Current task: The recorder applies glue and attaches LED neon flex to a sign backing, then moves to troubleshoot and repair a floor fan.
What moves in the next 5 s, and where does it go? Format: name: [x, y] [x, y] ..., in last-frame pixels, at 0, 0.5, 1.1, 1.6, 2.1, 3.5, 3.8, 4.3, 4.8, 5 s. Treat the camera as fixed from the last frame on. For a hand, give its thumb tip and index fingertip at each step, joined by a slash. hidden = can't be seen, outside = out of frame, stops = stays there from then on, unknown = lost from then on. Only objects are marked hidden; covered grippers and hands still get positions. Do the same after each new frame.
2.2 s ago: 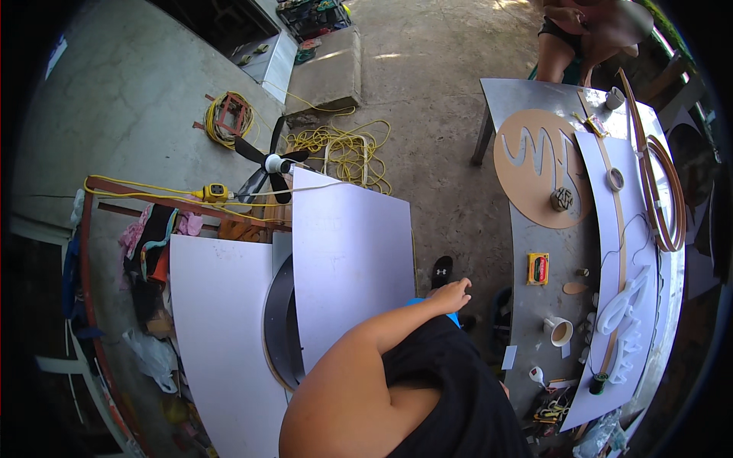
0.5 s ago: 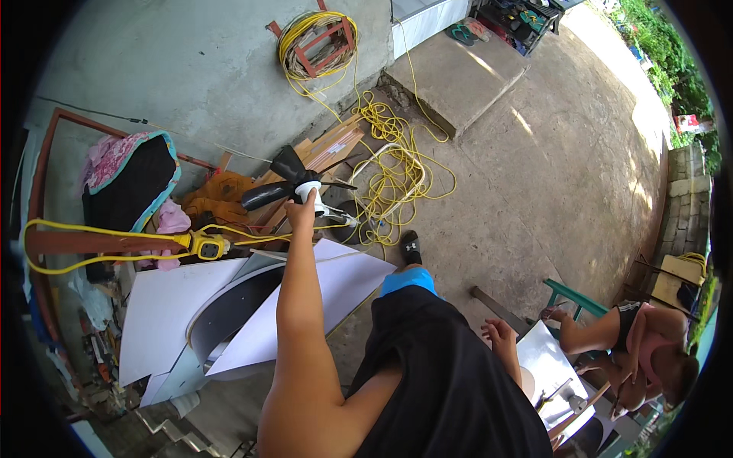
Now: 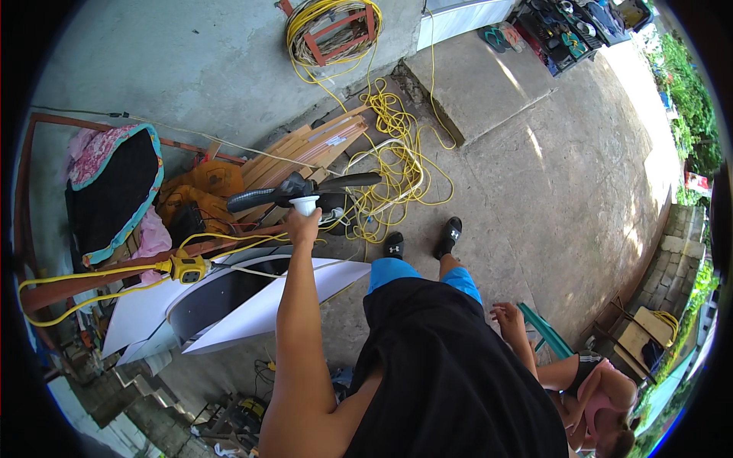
pedestal fan with black blades: [302, 200] [357, 205] [334, 180] [323, 172] [363, 191] [416, 93] [483, 110] [501, 96] [508, 145] [510, 163]
left hand: [319, 208]/[302, 211] [365, 220]/[344, 210] [351, 193]/[329, 182] [349, 193]/[330, 180] [381, 204]/[354, 189] [463, 122]/[412, 101] [509, 143]/[457, 113] [527, 122]/[483, 109] [520, 151]/[498, 152] [517, 164]/[490, 174]
right hand: [497, 309]/[494, 306] [534, 218]/[528, 217] [467, 223]/[460, 222] [421, 241]/[416, 236] [388, 215]/[385, 201] [374, 172]/[371, 161] [424, 167]/[416, 151] [471, 169]/[458, 147] [489, 179]/[479, 171] [497, 193]/[484, 185]

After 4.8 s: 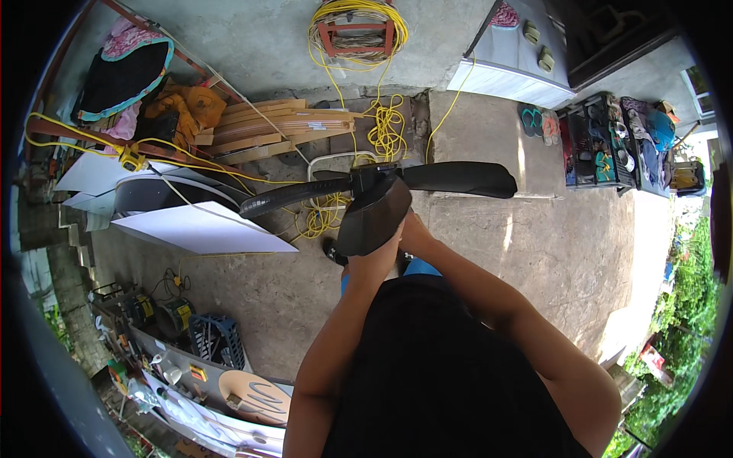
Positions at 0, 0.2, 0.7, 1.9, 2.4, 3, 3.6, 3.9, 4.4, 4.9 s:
pedestal fan with black blades: [378, 200] [368, 217] [461, 195] [437, 211] [386, 258] [500, 186] [523, 160] [530, 178] [513, 279] [497, 310]
left hand: [400, 215]/[381, 204] [393, 226]/[367, 220] [468, 212]/[467, 198] [400, 299]/[396, 293] [329, 365]/[327, 360] [295, 333]/[296, 328] [286, 292]/[289, 291] [279, 268]/[282, 266] [314, 204]/[313, 202] [335, 180]/[329, 172]
right hand: [388, 229]/[383, 216] [389, 246]/[381, 232] [447, 214]/[435, 201] [443, 218]/[432, 206] [387, 270]/[379, 255] [465, 210]/[464, 200] [495, 178]/[495, 168] [497, 194]/[499, 183] [484, 265]/[497, 259] [484, 305]/[493, 301]

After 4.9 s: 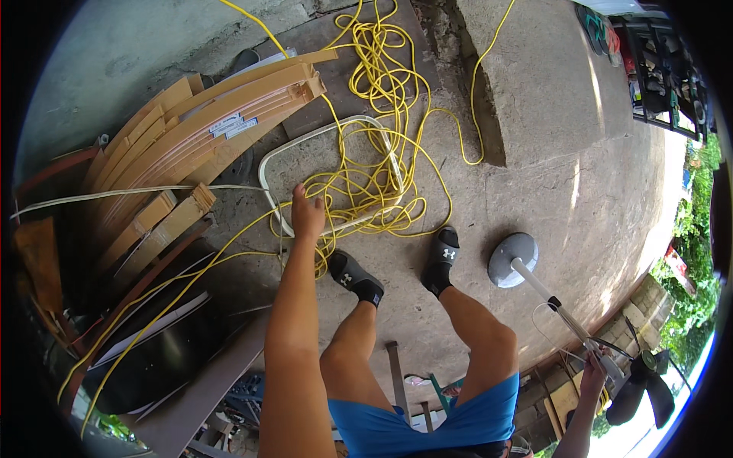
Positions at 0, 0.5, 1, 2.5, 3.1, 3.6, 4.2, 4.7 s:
pedestal fan with black blades: [607, 364] [582, 337] [581, 333] [645, 403] hidden [594, 432] [435, 369] [426, 387]
cream rectangular plastic frame: [332, 177] [332, 177] [341, 184] hidden hidden outside outside outside
left hand: [320, 198]/[303, 185] [310, 154]/[295, 132] [307, 161]/[302, 152] unknown
right hand: [593, 355]/[602, 348] [590, 350]/[598, 344] [587, 344]/[595, 338] [618, 380]/[618, 373] [612, 415]/[631, 400] [558, 390]/[555, 377] [435, 352]/[431, 330] [443, 366]/[430, 355]

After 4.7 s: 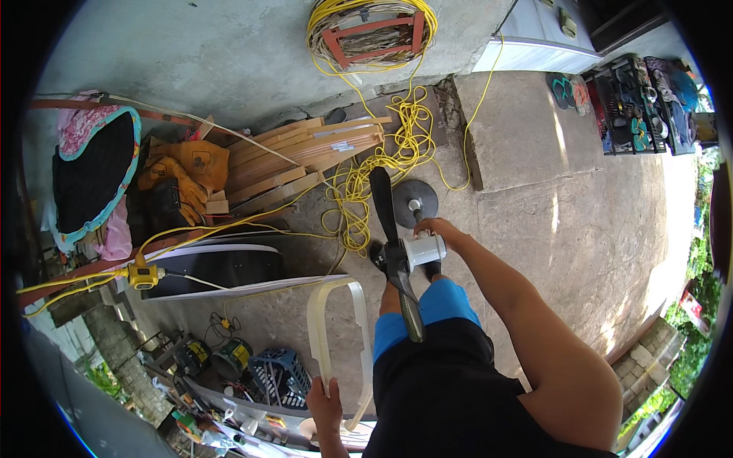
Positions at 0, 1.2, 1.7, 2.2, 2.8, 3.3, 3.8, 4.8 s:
cream rectangular plastic frame: [340, 349] [356, 376] [322, 406] [271, 431] [347, 446] [355, 434] hidden hidden
white fan power cord with plug: hidden [501, 138] outside [165, 132] [218, 179] [170, 294] [217, 375] [227, 344]
left hand: [335, 379]/[329, 384] [358, 396]/[339, 389] [317, 426]/[316, 422] [278, 450]/[278, 448] outside [344, 446]/[345, 450] [225, 359]/[247, 346] [247, 359]/[254, 351]
right hand: [422, 242]/[417, 235] [531, 136]/[508, 146] outside [135, 124]/[146, 109] [188, 166]/[201, 144] [154, 299]/[169, 290] [224, 381]/[224, 377] [183, 300]/[176, 279]

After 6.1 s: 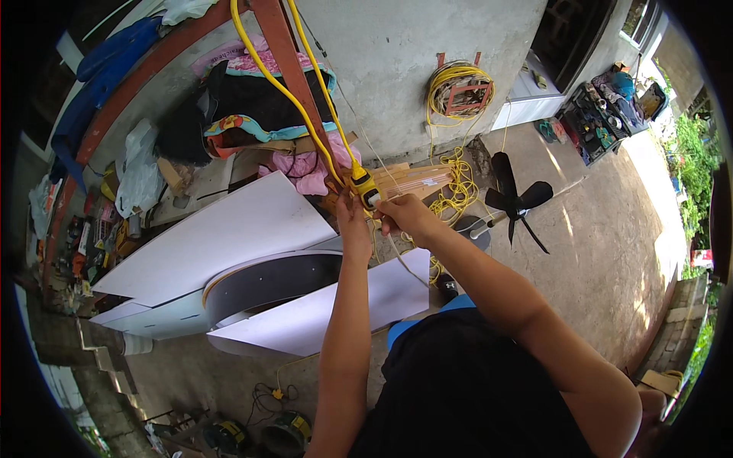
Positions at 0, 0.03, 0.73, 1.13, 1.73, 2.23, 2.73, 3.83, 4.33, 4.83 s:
left hand: [357, 197]/[353, 187] [358, 198]/[355, 187] [367, 208]/[360, 193] [365, 204]/[362, 192] [366, 206]/[362, 192] [368, 206]/[365, 191] [360, 227]/[350, 212] [416, 341]/[412, 340] [433, 371]/[428, 371] [447, 357]/[442, 357]
right hand: [378, 203]/[377, 218] [378, 203]/[377, 218] [383, 201]/[387, 214] [385, 203]/[391, 216] [383, 201]/[389, 213] [386, 204]/[394, 216] [401, 207]/[399, 208] [539, 205]/[532, 188] [528, 213]/[518, 197] [534, 210]/[525, 199]

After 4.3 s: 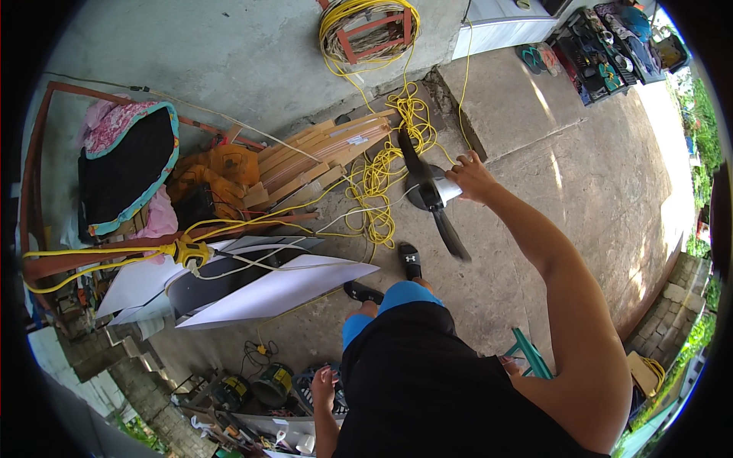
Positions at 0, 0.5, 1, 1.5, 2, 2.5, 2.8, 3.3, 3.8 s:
pedestal fan with black blades: [439, 191] [448, 193] [449, 197] [449, 198] [450, 199] [441, 208] stops
left hand: [330, 370]/[331, 367] [337, 364]/[337, 360] [343, 366]/[344, 362] [344, 367]/[344, 363] [344, 361]/[344, 356] [342, 358]/[343, 353] [350, 361]/[350, 356] [351, 384]/[353, 378] [338, 402]/[338, 397]
right hand: [462, 196]/[448, 175] [472, 192]/[458, 177] [474, 197]/[456, 180] [470, 199]/[453, 180] [483, 194]/[461, 163] [584, 117]/[580, 102] [439, 243]/[430, 233] [328, 393]/[319, 389] [311, 418]/[307, 413]

